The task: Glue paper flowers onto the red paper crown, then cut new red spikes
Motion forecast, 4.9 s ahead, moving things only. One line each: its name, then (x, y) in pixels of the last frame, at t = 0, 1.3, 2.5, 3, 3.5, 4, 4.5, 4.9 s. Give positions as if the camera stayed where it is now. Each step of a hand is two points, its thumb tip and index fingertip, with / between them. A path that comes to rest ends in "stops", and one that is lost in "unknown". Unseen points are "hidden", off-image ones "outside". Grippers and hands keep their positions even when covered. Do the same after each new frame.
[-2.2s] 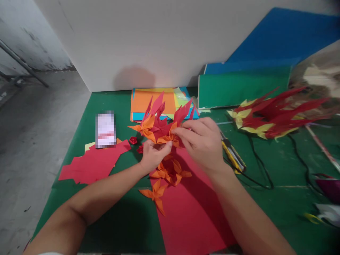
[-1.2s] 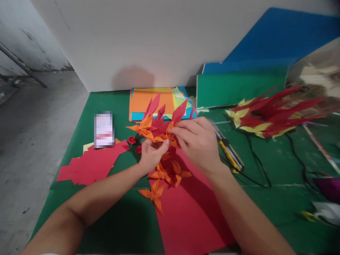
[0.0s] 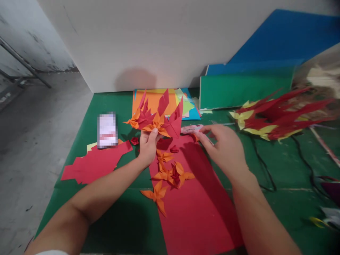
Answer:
red paper crown: (159, 119) (151, 115) (174, 120) (175, 122) stops
pink hot glue gun: (193, 130) (201, 131) (215, 127) (215, 128) (216, 129) (223, 128) (227, 130) (226, 129)
orange paper flower: (156, 125) (134, 115) (156, 118) (157, 119) stops
left hand: (157, 127)/(155, 127) (171, 125)/(154, 110) (180, 136)/(172, 135) (182, 138)/(168, 143) (183, 139)/(167, 144) stops
right hand: (195, 133)/(197, 133) (207, 139)/(205, 134) (203, 139)/(217, 131) (207, 138)/(217, 133) (209, 138)/(217, 136) (217, 138)/(224, 133) (217, 139)/(226, 135) (221, 140)/(228, 134)

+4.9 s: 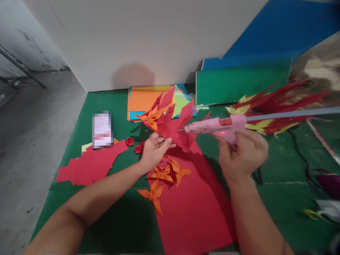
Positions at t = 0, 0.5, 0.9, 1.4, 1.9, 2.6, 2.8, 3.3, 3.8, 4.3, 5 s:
red paper crown: (170, 122) (170, 122) (169, 120) (169, 121) (162, 118) (153, 116) (155, 116) (155, 117) (156, 117) (162, 121) (161, 119)
pink hot glue gun: (219, 126) (233, 124) (215, 129) (227, 127) (226, 118) (193, 135) (188, 135) (188, 135) (188, 135) (188, 135) hidden
orange paper flower: (152, 118) (152, 118) (151, 117) (150, 118) (135, 117) (128, 117) (130, 118) (130, 119) (131, 118) (138, 115) (144, 115)
orange paper flower: (164, 157) (164, 157) (164, 157) (164, 157) (164, 157) (164, 157) (164, 157) (165, 158) (167, 159) (171, 154) (162, 133)
left hand: (176, 138)/(160, 143) (176, 138)/(160, 144) (175, 138)/(167, 137) (176, 138)/(165, 140) (165, 130)/(157, 131) (158, 128)/(151, 130) (159, 129)/(152, 132) (159, 128)/(152, 133) (160, 130)/(155, 129) (162, 136)/(159, 130) (164, 139)/(161, 129)
right hand: (216, 137)/(224, 130) (222, 135)/(230, 131) (209, 138)/(220, 132) (222, 136)/(230, 128) (226, 130)/(226, 124) (198, 136)/(201, 134) (186, 142)/(185, 142) (158, 151)/(156, 152) (171, 154)/(166, 159) (175, 151)/(171, 155) (172, 137)/(165, 135)

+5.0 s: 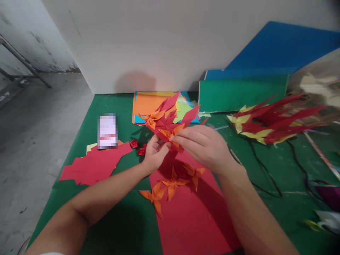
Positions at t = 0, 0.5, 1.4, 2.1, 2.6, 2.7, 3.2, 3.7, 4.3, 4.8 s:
right hand: (181, 141)/(173, 139) (180, 140)/(172, 140) (179, 140)/(170, 141) (183, 134)/(178, 137) (182, 134)/(179, 136) (182, 134)/(179, 137) (183, 133)/(179, 135) (184, 132)/(180, 135) (185, 132)/(181, 135) (187, 132)/(179, 134)

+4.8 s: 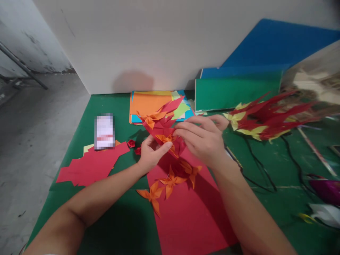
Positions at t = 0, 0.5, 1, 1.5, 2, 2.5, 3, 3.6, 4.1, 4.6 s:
red paper crown: (164, 125) (164, 125) (163, 125) (167, 124) (164, 119) (159, 118) (158, 119) (159, 118) (166, 122) (168, 124)
pink hot glue gun: hidden hidden hidden hidden (189, 137) (193, 137) (194, 137) (215, 124) (209, 127) (215, 126)
orange paper flower: (150, 118) (151, 118) (151, 118) (157, 109) (143, 110) (132, 115) (131, 118) (133, 123) hidden hidden
orange paper flower: (167, 140) (167, 140) (167, 140) (169, 136) (150, 123) (141, 118) (140, 120) (144, 123) (152, 121) (154, 121)
left hand: (172, 143)/(166, 135) (172, 142)/(165, 134) (172, 142)/(166, 134) (173, 147)/(164, 131) (168, 136)/(163, 134) (161, 132)/(154, 132) (163, 132)/(154, 130) (170, 135)/(160, 134) (176, 140)/(165, 140) (176, 141)/(165, 142)
right hand: (181, 130)/(174, 133) (182, 130)/(174, 133) (183, 130)/(174, 134) (187, 127)/(176, 131) (194, 125)/(191, 118) (196, 142)/(202, 140) (202, 145)/(201, 139) (205, 135)/(217, 125) (202, 137)/(210, 129) (210, 135)/(214, 130)

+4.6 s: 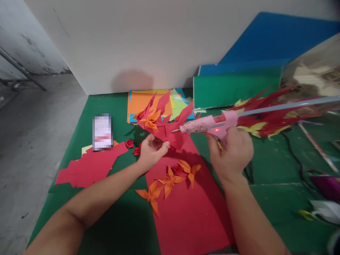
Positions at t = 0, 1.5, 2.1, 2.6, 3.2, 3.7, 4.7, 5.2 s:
red paper crown: (165, 123) (165, 122) (165, 123) (163, 123) (165, 122) (165, 122) (164, 122) (156, 118)
pink hot glue gun: (212, 125) (212, 128) (225, 127) (211, 130) (205, 132) (217, 131) (212, 131) (217, 120)
orange paper flower: (150, 120) (144, 117) (144, 117) (143, 118) (146, 117) (148, 117) (147, 117) (133, 118)
left hand: (172, 141)/(162, 142) (163, 136)/(159, 131) (163, 136)/(159, 132) (166, 137)/(160, 136) (168, 138)/(163, 133) (169, 138)/(162, 139) (169, 138)/(161, 140) (159, 132)/(153, 128)
right hand: (207, 133)/(211, 128) (203, 136)/(215, 140) (213, 136)/(221, 131) (211, 137)/(216, 128) (204, 138)/(209, 133) (211, 138)/(221, 129) (208, 136)/(218, 130) (201, 131)/(217, 126)

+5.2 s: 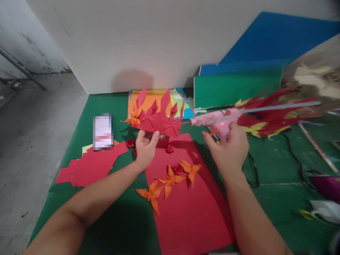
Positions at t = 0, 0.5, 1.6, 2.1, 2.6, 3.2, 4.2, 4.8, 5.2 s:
red paper crown: (157, 118) (152, 117) (153, 118) (150, 119) stops
pink hot glue gun: (218, 120) (192, 133) (185, 135) (185, 135) (185, 135) (185, 135) (185, 135) (185, 135) hidden
orange paper flower: (134, 118) (129, 117) (132, 118) (133, 125) stops
orange paper flower: (191, 170) (191, 170) (190, 145) (185, 141) (162, 125) (158, 127) stops
right hand: (202, 131)/(218, 126) (189, 140)/(197, 136) (193, 149)/(191, 137) (186, 145)/(191, 136) (166, 130)/(169, 130) (162, 130)/(163, 131) (163, 129)/(160, 129) (163, 130)/(159, 130) (168, 127)/(160, 127)

